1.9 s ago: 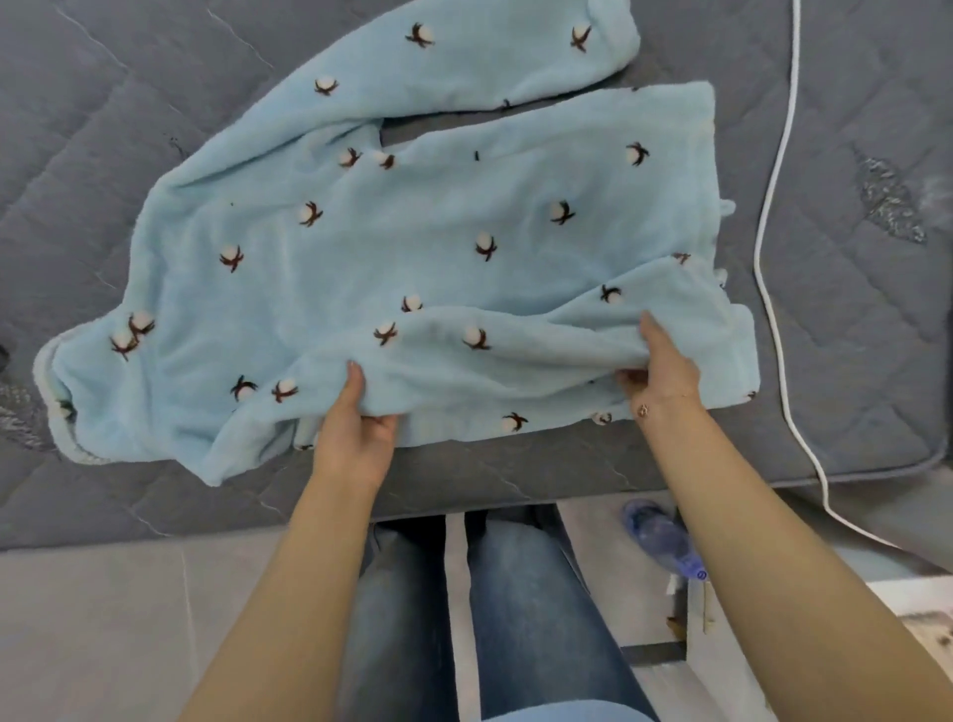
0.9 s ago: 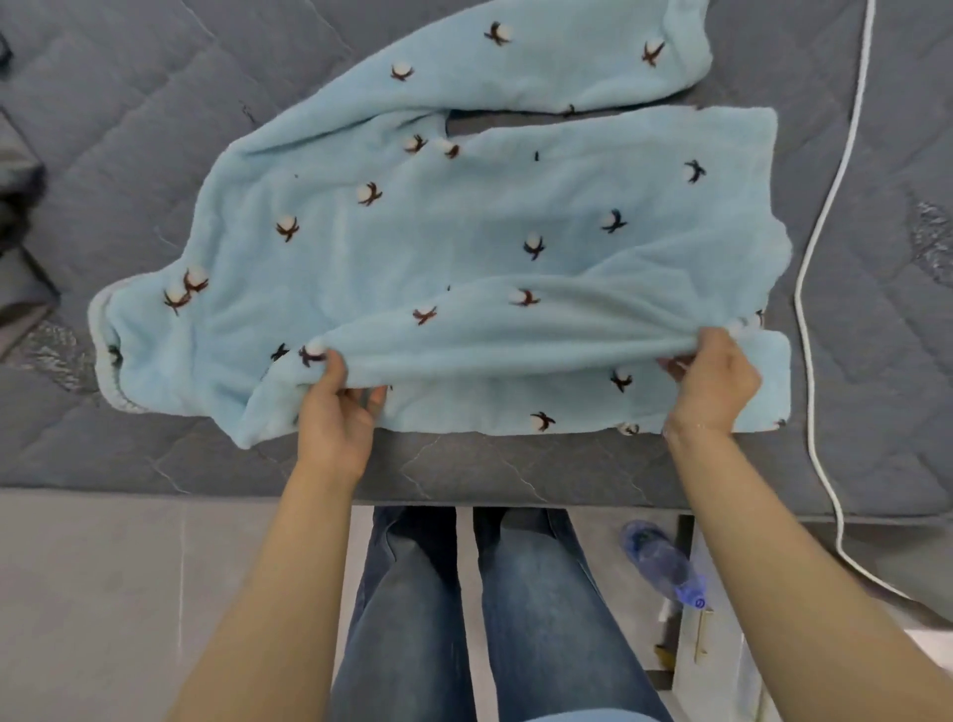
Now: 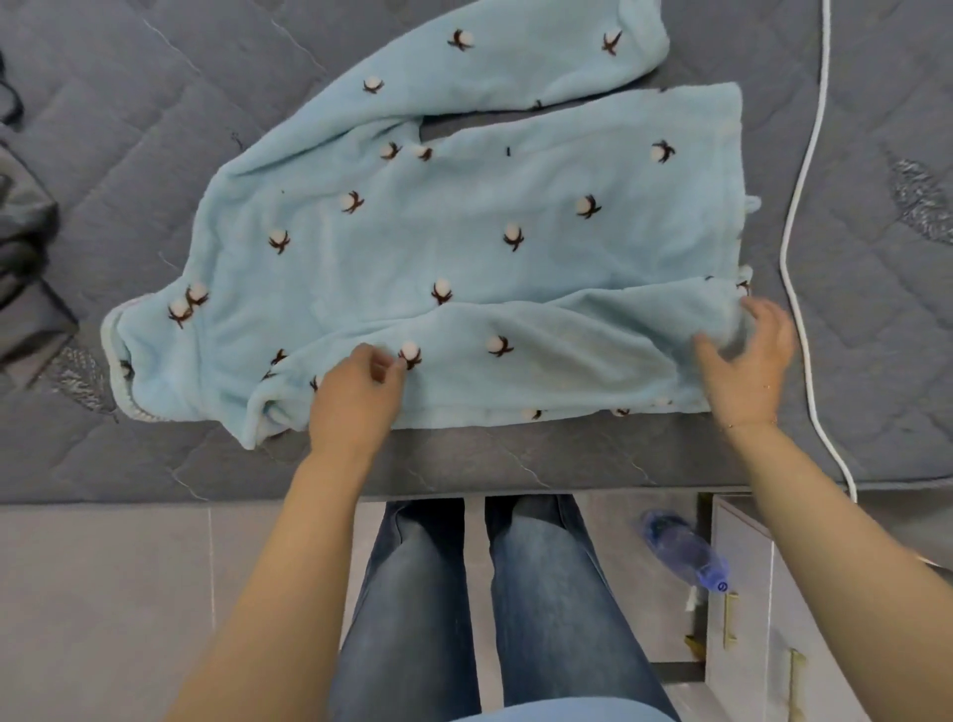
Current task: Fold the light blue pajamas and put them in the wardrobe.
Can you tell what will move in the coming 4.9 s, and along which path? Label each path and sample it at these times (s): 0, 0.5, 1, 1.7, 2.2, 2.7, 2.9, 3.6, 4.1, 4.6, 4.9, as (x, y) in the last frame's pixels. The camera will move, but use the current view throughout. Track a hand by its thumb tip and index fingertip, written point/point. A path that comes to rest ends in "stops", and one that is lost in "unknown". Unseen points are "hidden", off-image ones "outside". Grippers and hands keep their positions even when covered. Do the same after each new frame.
light blue fleece pajama top: (454, 265) (458, 260) (462, 259) (459, 261) (443, 270) (436, 262) (419, 259) (445, 251) (453, 247) (489, 275) (497, 285)
left hand: (396, 357)/(389, 374) (466, 302)/(463, 303) (461, 262)/(460, 281) (361, 390)/(329, 368) (298, 383)/(298, 399) (274, 367)/(280, 353) (339, 347)/(332, 307) (489, 279)/(483, 257) (459, 170)/(442, 148) (467, 310)/(470, 303) (535, 267)/(537, 262)
right hand: (698, 337)/(744, 303) (752, 305)/(742, 306) (715, 302)/(724, 327) (628, 336)/(632, 284) (607, 350)/(598, 301) (586, 298)/(597, 264) (609, 295)/(623, 256) (670, 322)/(669, 314) (641, 155)/(642, 101) (738, 298)/(713, 297) (717, 279)/(707, 263)

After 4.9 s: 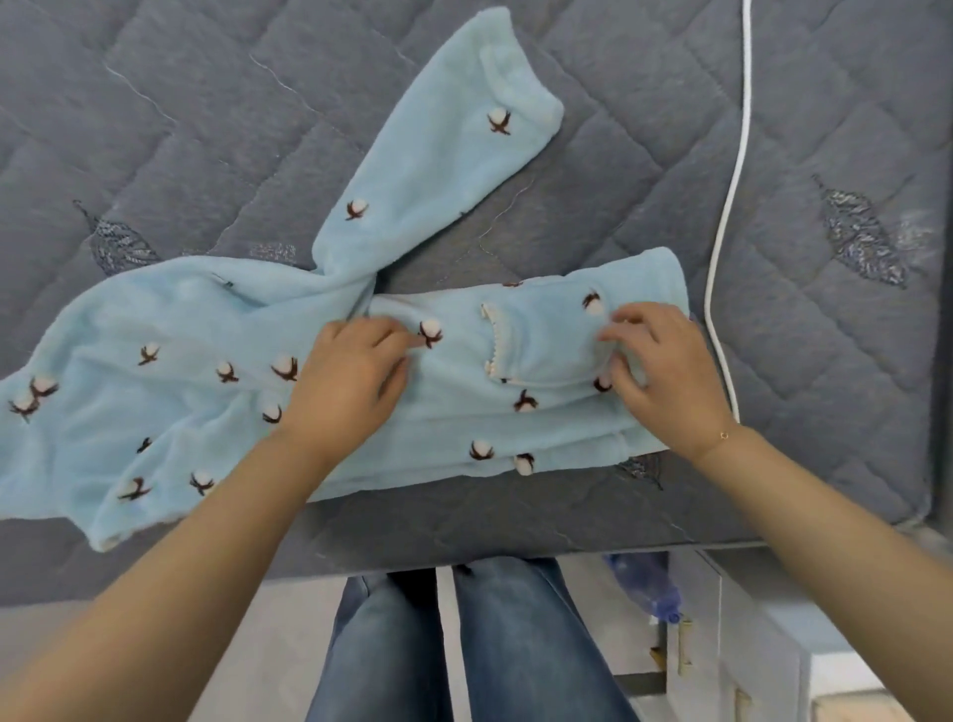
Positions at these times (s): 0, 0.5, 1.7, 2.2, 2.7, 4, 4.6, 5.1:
light blue fleece pajama top: (365, 380) (353, 375) (270, 415) (233, 424) (309, 402) (331, 410) (366, 385) (380, 401)
left hand: (405, 358)/(415, 345) (450, 331)/(444, 282) (109, 480)/(142, 438) (101, 403)/(85, 434) (94, 340)/(80, 347) (262, 451)/(271, 420) (472, 414)/(495, 365) (576, 320)/(594, 331)
right hand: (618, 355)/(606, 337) (518, 321)/(521, 274) (466, 445)/(458, 401) (553, 423)/(557, 411) (356, 357)/(410, 314) (619, 380)/(607, 354) (659, 472)/(631, 454) (703, 398)/(682, 356)

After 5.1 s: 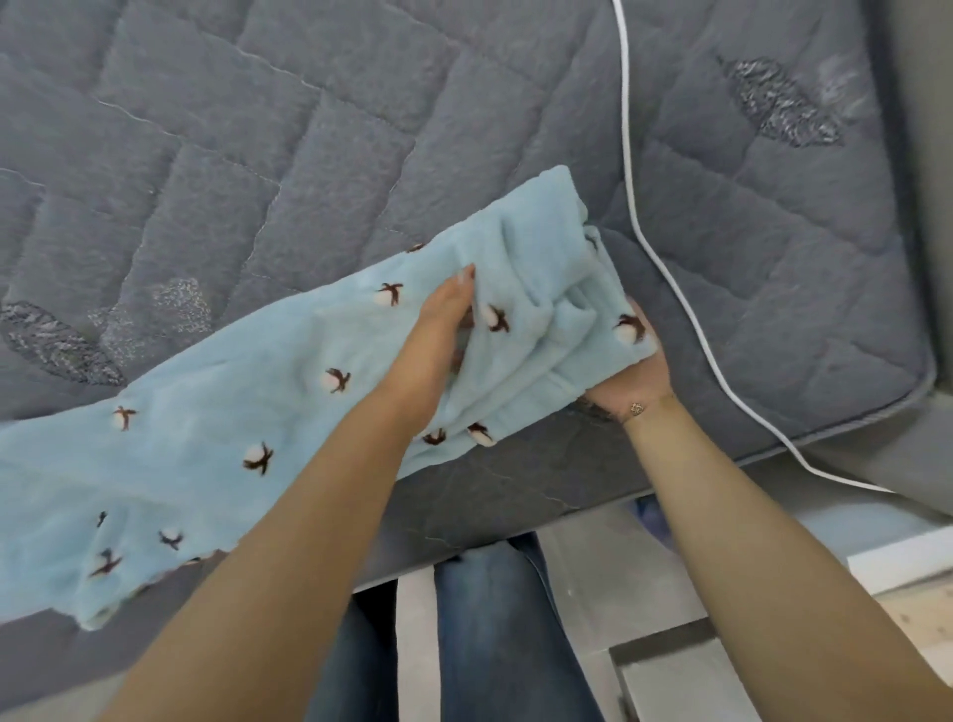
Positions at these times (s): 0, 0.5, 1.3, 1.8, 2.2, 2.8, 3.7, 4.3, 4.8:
light blue fleece pajama top: (305, 409) (127, 451) (30, 537) (66, 518) (38, 535) outside (89, 511) (133, 487) (137, 464)
left hand: (474, 271)/(505, 278) (37, 383)/(163, 363) outside outside/(40, 600) outside/(13, 577) outside (57, 592)/(67, 588) outside outside/(7, 446)
right hand: (650, 320)/(622, 283) (202, 381)/(150, 395) (7, 538)/outside (36, 530)/outside (98, 666)/outside outside (165, 493)/(175, 474) (97, 367)/(149, 376) (153, 336)/(185, 331)

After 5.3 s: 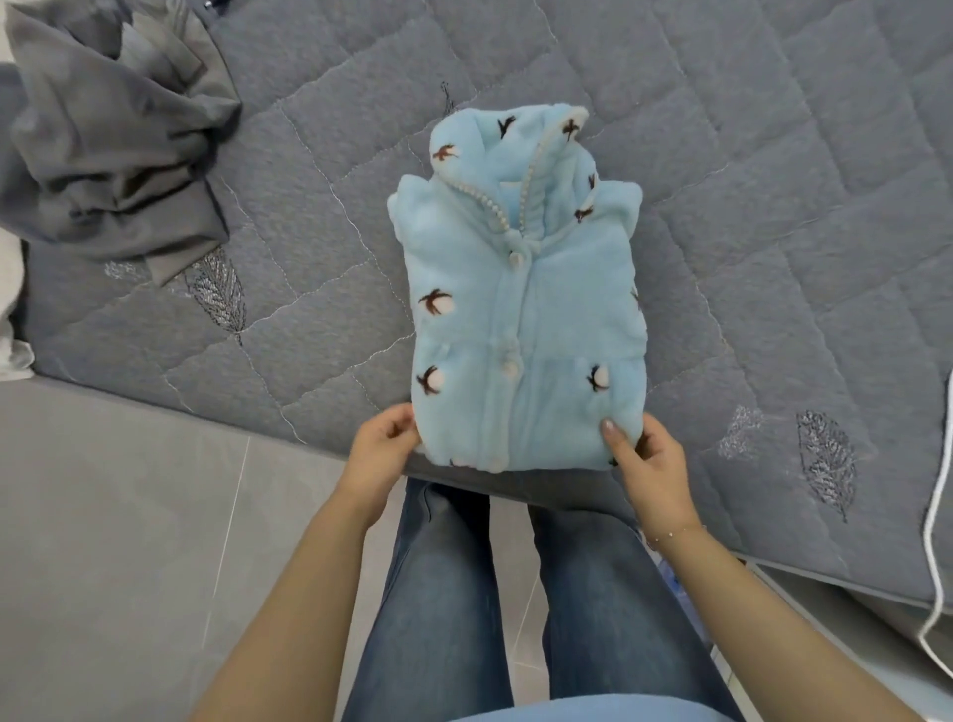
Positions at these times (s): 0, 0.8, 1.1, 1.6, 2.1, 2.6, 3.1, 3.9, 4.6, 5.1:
light blue fleece pajama top: (524, 305) (513, 313) (506, 309) (515, 293) (516, 295) (515, 298) (514, 305) (512, 304) (522, 353) hidden
left hand: (430, 420)/(443, 416) (423, 306)/(423, 321) (391, 303)/(366, 286) (470, 248)/(473, 214) (444, 124)/(440, 161) (408, 182)/(413, 190) (486, 209)/(470, 162) (408, 217)/(416, 236) (467, 378)/(443, 350) outside
right hand: (603, 423)/(598, 415) (596, 270)/(605, 269) (603, 267)/(644, 232) (548, 246)/(565, 199) (558, 113)/(566, 138) (627, 166)/(640, 167) (563, 203)/(580, 158) (611, 252)/(621, 266) (567, 329)/(558, 290) unknown

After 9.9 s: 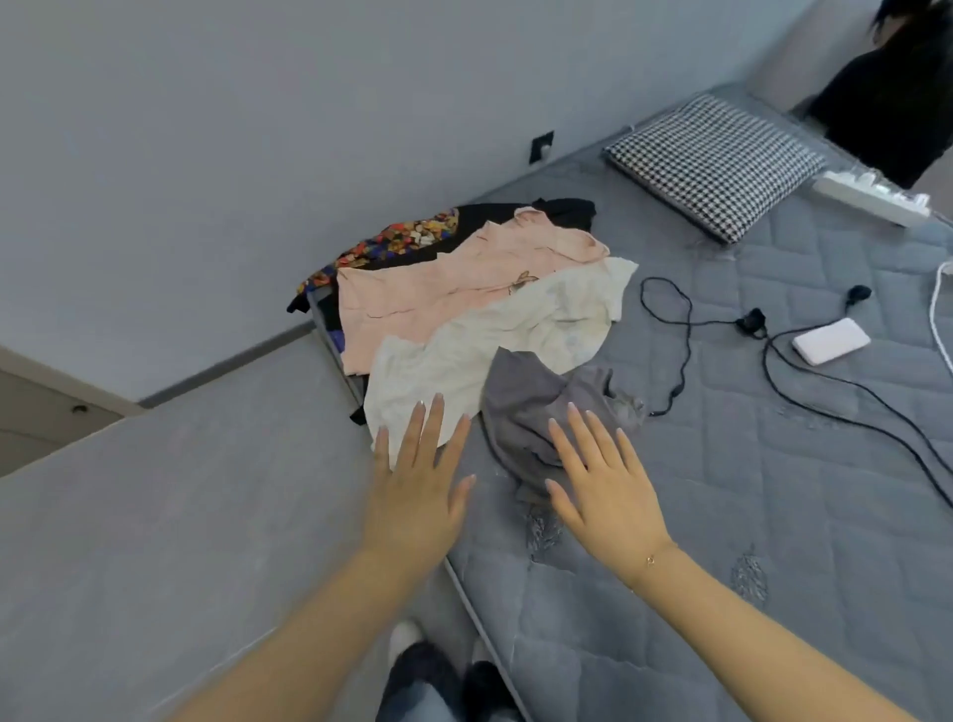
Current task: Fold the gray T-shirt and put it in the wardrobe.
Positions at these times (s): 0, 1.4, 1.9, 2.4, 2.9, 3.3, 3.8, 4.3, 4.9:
gray T-shirt: (543, 414) (673, 678) (666, 693) (679, 720) outside outside outside (663, 687) (647, 692)
left hand: (473, 475)/(459, 424) (678, 707)/(680, 708) (697, 617)/(680, 621) (635, 652)/(632, 640) (643, 692)/(662, 643) (707, 697)/(731, 705) (581, 718)/(626, 702) (664, 668)/(651, 641) (608, 602)/(617, 597)
right hand: (549, 479)/(557, 426) outside (722, 704)/(719, 720) outside outside outside outside outside/(697, 696) outside

